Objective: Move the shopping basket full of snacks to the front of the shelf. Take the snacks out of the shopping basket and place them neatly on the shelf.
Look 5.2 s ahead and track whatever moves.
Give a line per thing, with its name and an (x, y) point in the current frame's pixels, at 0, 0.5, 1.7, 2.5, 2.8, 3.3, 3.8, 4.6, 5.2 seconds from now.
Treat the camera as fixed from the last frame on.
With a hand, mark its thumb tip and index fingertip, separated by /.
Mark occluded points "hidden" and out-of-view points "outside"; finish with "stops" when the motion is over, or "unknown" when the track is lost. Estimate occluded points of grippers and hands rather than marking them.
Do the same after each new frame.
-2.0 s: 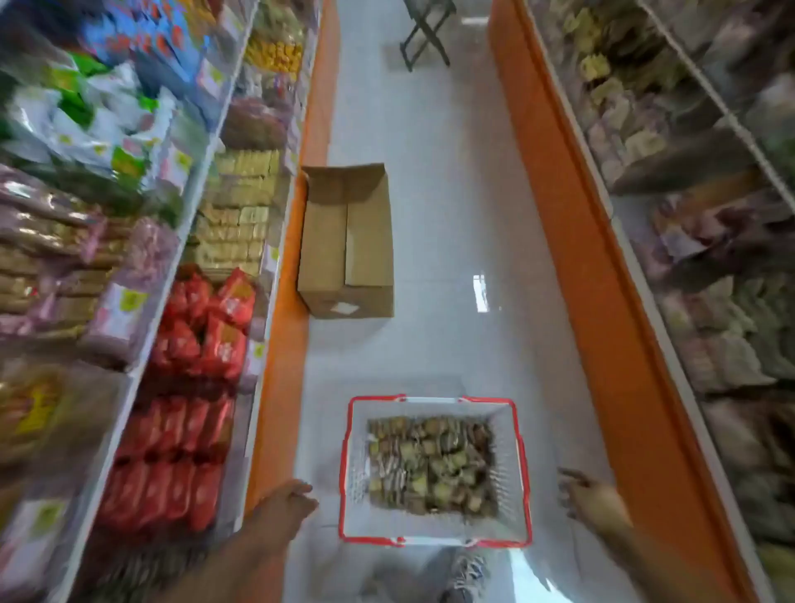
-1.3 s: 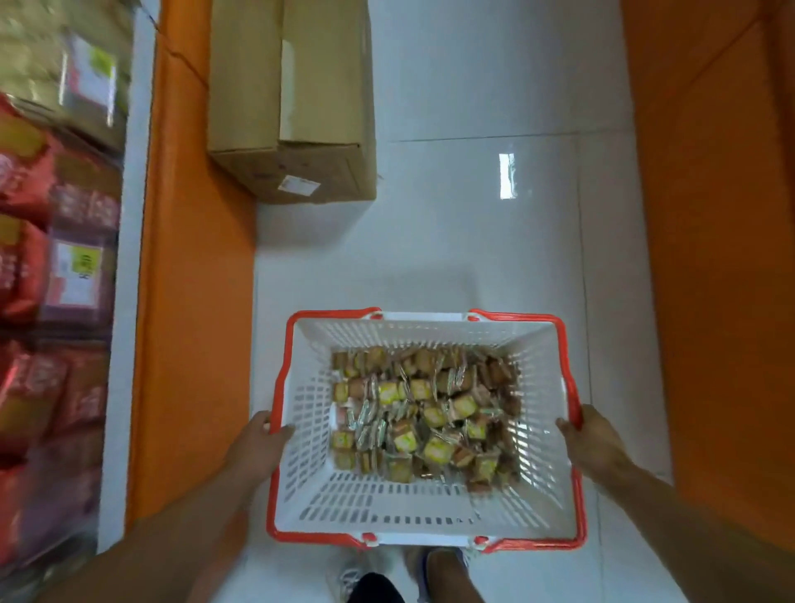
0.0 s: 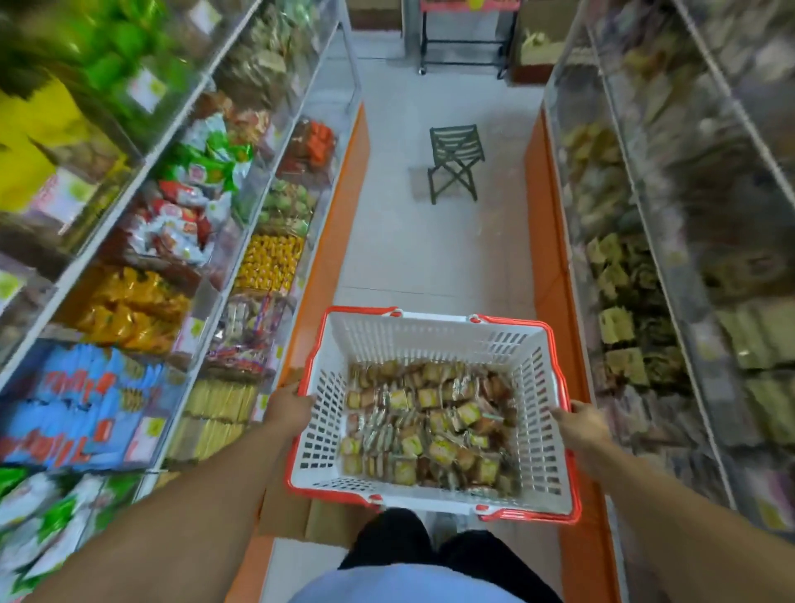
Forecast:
white shopping basket with red handles: (434, 415) (431, 252) (421, 49) (392, 57) (390, 60) (389, 76) (397, 122) (392, 154) (391, 153)
left hand: (315, 398)/(300, 389) (337, 257)/(328, 261) (364, 85)/(368, 87) (367, 105)/(366, 117) (370, 110)/(370, 120) (379, 115)/(381, 120) (391, 156)/(391, 161) (383, 187)/(381, 189) (382, 157)/(378, 158)
right hand: (550, 408)/(563, 406) (519, 233)/(526, 241) (465, 24)/(468, 32) (407, 22)/(409, 28) (399, 24)/(402, 29) (397, 48)/(399, 53) (404, 97)/(406, 101) (389, 130)/(391, 134) (379, 132)/(378, 136)

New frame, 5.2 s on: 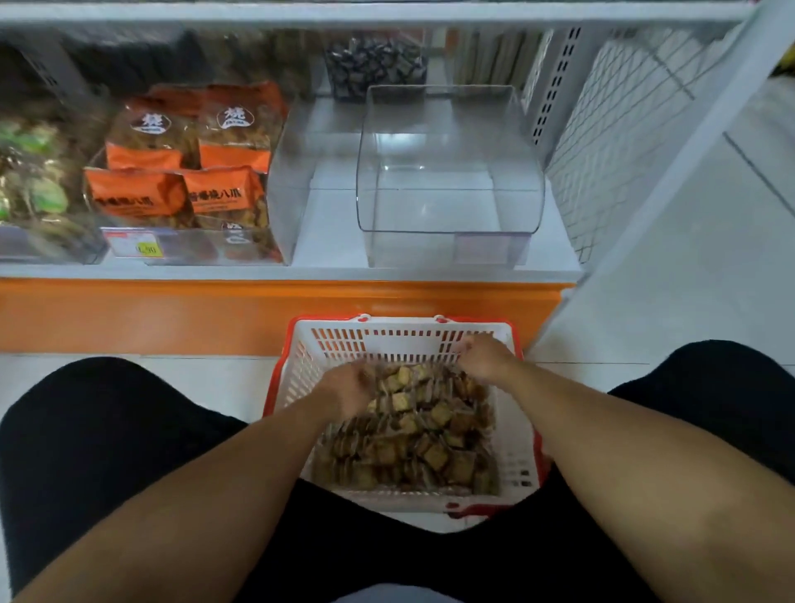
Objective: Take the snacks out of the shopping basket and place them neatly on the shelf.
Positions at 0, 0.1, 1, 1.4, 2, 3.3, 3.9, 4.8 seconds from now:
bunch of small wrapped square snacks: hidden hidden (409, 384) (412, 378) (407, 312) (374, 233) (390, 208) (393, 190)
left hand: (364, 386)/(372, 375) (387, 405)/(395, 389) (402, 390)/(408, 368) (397, 375)/(405, 368) (402, 309)/(420, 308) (357, 199)/(363, 208) (372, 171)/(382, 156) (373, 203)/(360, 143)
right hand: (456, 361)/(450, 360) (434, 367)/(431, 370) (410, 398)/(412, 368) (419, 393)/(415, 370) (397, 326)/(402, 303) (396, 244)/(383, 229) (391, 231)/(384, 195) (389, 204)/(389, 202)

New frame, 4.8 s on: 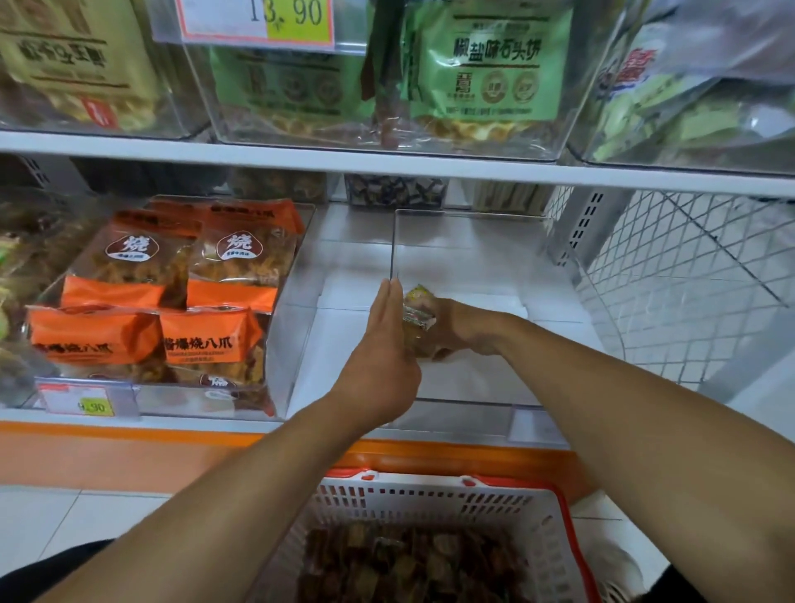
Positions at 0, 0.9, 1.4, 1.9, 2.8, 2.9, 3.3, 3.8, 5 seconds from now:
bunch of small wrapped square snacks: (420, 323) (419, 313) (421, 309) (419, 303) (418, 302) (417, 300) (419, 294) (427, 301) (420, 298)
right hand: (415, 342)/(413, 335) (413, 329)/(413, 307) (433, 326)/(442, 314) (413, 320)/(434, 314) (412, 321)/(424, 290) (412, 319)/(429, 289) (412, 307)/(436, 288) (435, 329)/(459, 311) (418, 301)/(427, 297)

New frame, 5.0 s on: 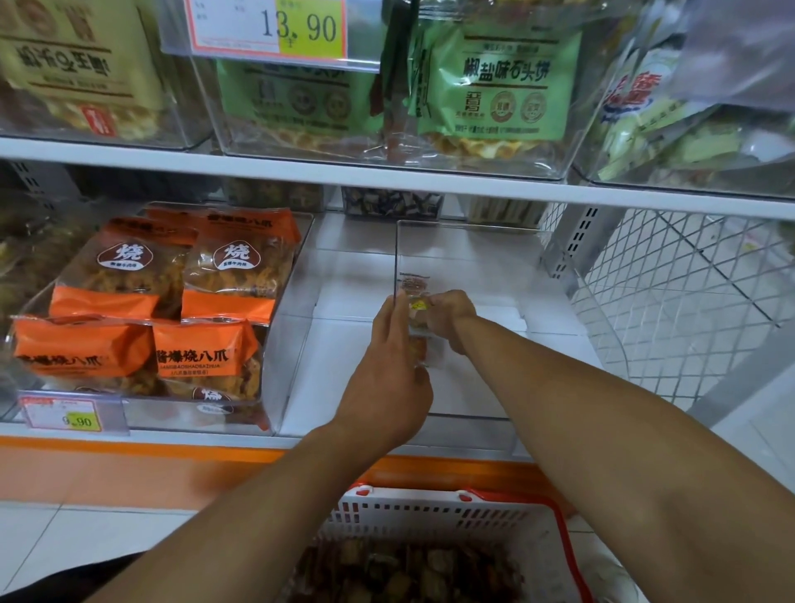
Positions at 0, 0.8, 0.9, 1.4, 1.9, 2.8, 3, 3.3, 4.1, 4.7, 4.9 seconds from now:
bunch of small wrapped square snacks: hidden hidden hidden hidden hidden hidden hidden hidden outside (448, 532) (454, 493)
bunch of small wrapped square snacks: hidden hidden hidden hidden hidden hidden hidden hidden (384, 599) (389, 554) (394, 518)
left hand: (418, 366)/(409, 287) (420, 367)/(402, 288) (422, 366)/(403, 288) (422, 369)/(399, 290) (424, 379)/(404, 294) outside outside outside outside (417, 507)/(435, 520) (415, 454)/(442, 459)
right hand: (415, 313)/(424, 308) (409, 360)/(416, 353) (413, 352)/(418, 347) (433, 320)/(425, 304) (415, 313)/(428, 304) outside outside outside outside (447, 542)/(420, 490) (453, 511)/(431, 449)

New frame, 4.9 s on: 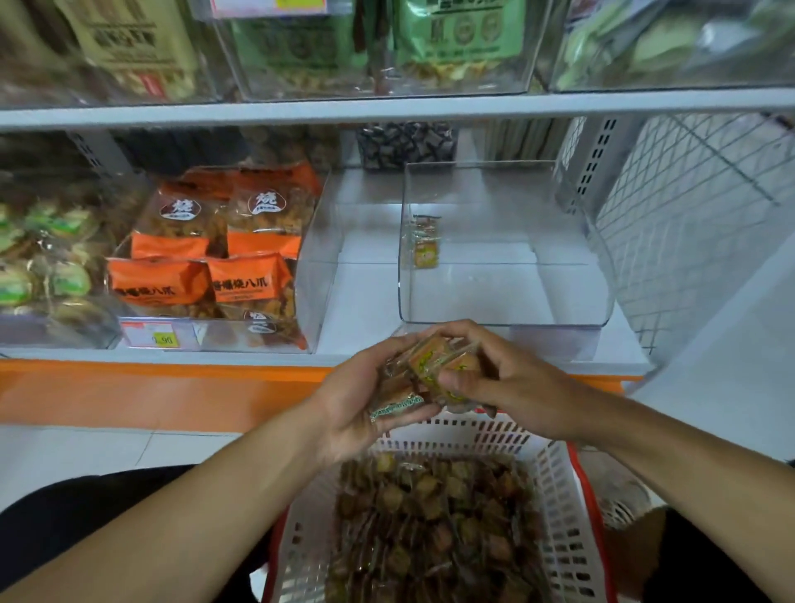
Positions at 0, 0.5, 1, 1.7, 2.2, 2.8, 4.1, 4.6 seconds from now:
bunch of small wrapped square snacks: (447, 367) (447, 320) (451, 312) (455, 295) (431, 259) (423, 253) (419, 261) (419, 261)
bunch of small wrapped square snacks: (400, 385) (398, 330) (397, 302) (397, 296) (388, 292) (386, 297) (435, 303) (438, 302)
left hand: (418, 344)/(441, 348) (412, 285)/(439, 301) (403, 269)/(413, 276) (410, 265)/(421, 271) (403, 259)/(414, 265) (410, 268)/(416, 275) (429, 285)/(455, 291) (420, 321)/(427, 286)
right hand: (441, 370)/(426, 332) (440, 317)/(433, 288) (436, 309)/(417, 301) (456, 325)/(458, 261) (428, 294)/(435, 257) (428, 260)/(442, 219) (453, 280)/(435, 292) (463, 279)/(443, 290)

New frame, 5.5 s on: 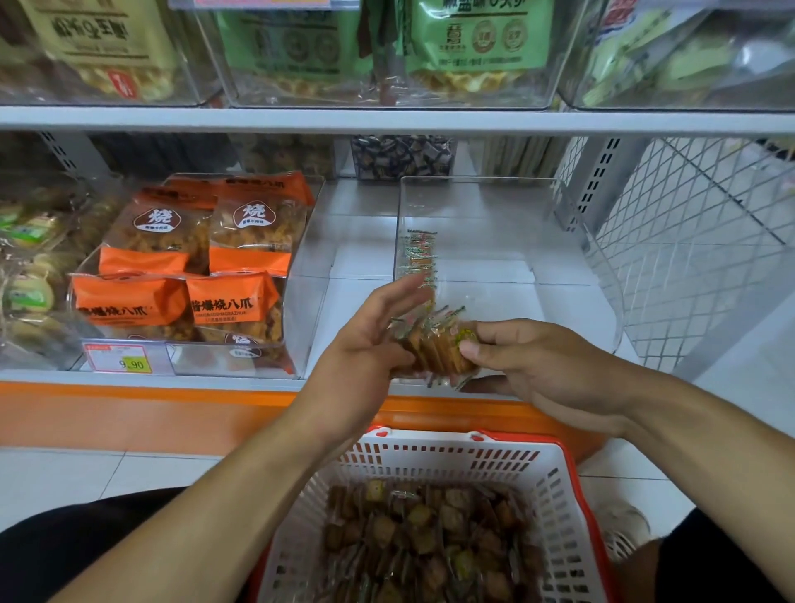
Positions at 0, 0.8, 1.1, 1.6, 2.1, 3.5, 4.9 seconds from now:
bunch of small wrapped square snacks: (439, 348) (458, 301) (425, 315) (425, 314) (422, 320) (422, 320) hidden
bunch of small wrapped square snacks: hidden hidden hidden hidden hidden outside (444, 316)
left hand: (405, 363)/(428, 279) (409, 316)/(387, 273) (424, 328)/(412, 287) (422, 329)/(412, 281) (387, 355)/(382, 301) outside/(440, 598) (435, 316)/(464, 305)
right hand: (465, 351)/(432, 347) (450, 316)/(449, 280) (416, 341)/(419, 307) (418, 339)/(441, 272) (432, 295)/(441, 249) outside (451, 304)/(454, 265)

